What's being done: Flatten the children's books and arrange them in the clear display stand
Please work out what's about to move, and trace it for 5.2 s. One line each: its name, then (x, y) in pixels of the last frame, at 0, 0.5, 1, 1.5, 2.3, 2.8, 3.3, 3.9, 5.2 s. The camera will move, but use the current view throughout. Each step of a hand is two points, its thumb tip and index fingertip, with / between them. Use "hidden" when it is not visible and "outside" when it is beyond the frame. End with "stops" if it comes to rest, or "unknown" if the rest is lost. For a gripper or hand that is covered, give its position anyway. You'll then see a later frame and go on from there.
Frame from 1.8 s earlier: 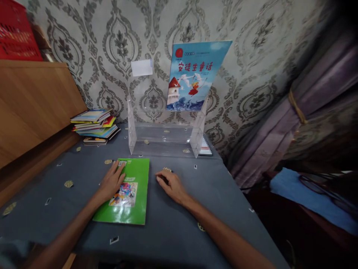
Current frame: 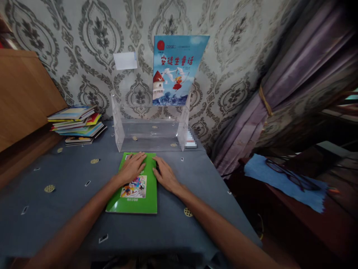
green Journey to the West book: (135, 180) (136, 180) (135, 180) (135, 179) (136, 172) (135, 174) stops
left hand: (144, 163)/(147, 156) (130, 161)/(132, 155) (130, 161)/(134, 155) (150, 206)/(156, 184) (150, 207)/(155, 184) (150, 163)/(153, 155) (150, 167)/(154, 161) (148, 191)/(156, 184) (106, 207)/(119, 200)
right hand: (154, 169)/(150, 158) (152, 164)/(149, 157) (155, 162)/(151, 154) (155, 162)/(150, 155) (155, 162)/(150, 156) (157, 158)/(152, 153) (157, 158)/(152, 153) (156, 159)/(151, 154) (150, 196)/(148, 177)

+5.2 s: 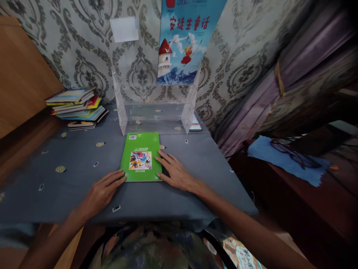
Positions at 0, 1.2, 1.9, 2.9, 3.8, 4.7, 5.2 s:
green Journey to the West book: (142, 156) (114, 157) (115, 156) (115, 156) (115, 156) (120, 167) (123, 158)
left hand: (116, 184)/(128, 178) (136, 163)/(134, 153) (134, 160)/(132, 158) (131, 158)/(131, 161) (121, 156)/(120, 152) (102, 189)/(103, 167) (112, 181)/(111, 167)
right hand: (157, 175)/(154, 158) (154, 147)/(149, 140) (151, 149)/(146, 143) (149, 150)/(143, 144) (144, 162)/(143, 164) (146, 156)/(146, 155) (142, 142)/(139, 140)

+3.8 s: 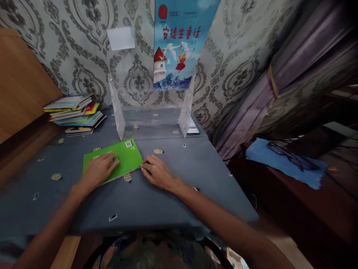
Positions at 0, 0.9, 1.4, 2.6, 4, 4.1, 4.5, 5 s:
green Journey to the West book: (112, 162) (118, 173) (121, 164) stops
left hand: (118, 162)/(117, 158) (99, 197)/(100, 174) (109, 188)/(108, 173) (126, 186)/(129, 174) (118, 180)/(127, 171) (118, 181)/(128, 172) (122, 186)/(129, 175) (121, 181)/(124, 172)
right hand: (141, 168)/(140, 169) (144, 161)/(143, 160) (139, 147)/(137, 145) (137, 159)/(129, 157) (136, 160)/(128, 165) (136, 162)/(128, 167) (134, 179)/(132, 183) (133, 185)/(136, 189)

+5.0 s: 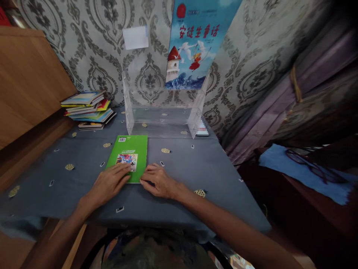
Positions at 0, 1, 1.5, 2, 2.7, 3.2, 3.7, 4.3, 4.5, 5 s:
green Journey to the West book: (129, 158) (128, 159) (127, 159) (130, 174) (139, 187) (140, 191) (139, 190) (127, 160) (134, 154) (139, 155)
left hand: (128, 176)/(132, 167) (123, 144)/(122, 138) (123, 144)/(123, 138) (132, 154)/(132, 145) (151, 160)/(152, 155) (153, 163)/(151, 163) (152, 166)/(155, 165) (97, 160)/(118, 155) (118, 167)/(121, 161) (120, 149)/(123, 150)
right hand: (140, 181)/(143, 185) (138, 148)/(138, 140) (138, 150)/(139, 140) (145, 171)/(147, 156) (156, 214)/(155, 192) (138, 219)/(132, 201) (140, 212)/(138, 201) (143, 149)/(155, 146) (156, 137)/(162, 137) (163, 144)/(168, 150)

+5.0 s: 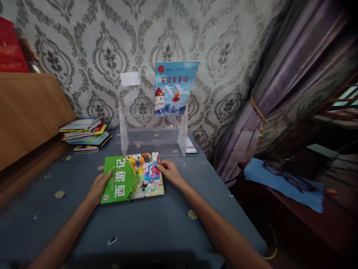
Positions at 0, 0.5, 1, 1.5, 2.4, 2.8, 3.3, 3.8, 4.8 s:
green Journey to the West book: (133, 176) (134, 186) (144, 191) (144, 185) (144, 187) (144, 188) (144, 188) (143, 187) (144, 184)
left hand: (114, 170)/(117, 172) (120, 167)/(122, 170) (143, 164)/(137, 168) (153, 161)/(147, 163) (134, 170)/(136, 164) (134, 170)/(135, 164) (135, 170)/(137, 164) (153, 167)/(156, 160) (162, 211)/(168, 192)
right hand: (155, 164)/(160, 169) (156, 165)/(159, 171) (154, 177)/(154, 182) (155, 177)/(161, 184) (138, 177)/(134, 171) (149, 172)/(147, 163) (157, 168)/(154, 160) (160, 160)/(156, 155) (160, 159)/(156, 157)

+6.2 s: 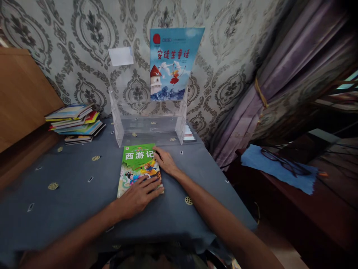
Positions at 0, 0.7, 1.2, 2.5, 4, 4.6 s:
green Journey to the West book: (140, 170) (139, 169) (140, 168) (138, 169) (122, 170) (122, 169)
left hand: (152, 195)/(164, 190) (115, 205)/(129, 196) (115, 204)/(125, 200) (132, 154)/(132, 153) (148, 174)/(148, 168) (146, 170)/(147, 169)
right hand: (154, 153)/(150, 149) (136, 170)/(133, 162) (119, 198)/(120, 180) (150, 180)/(148, 169) (158, 158)/(149, 163) (160, 158)/(148, 159)

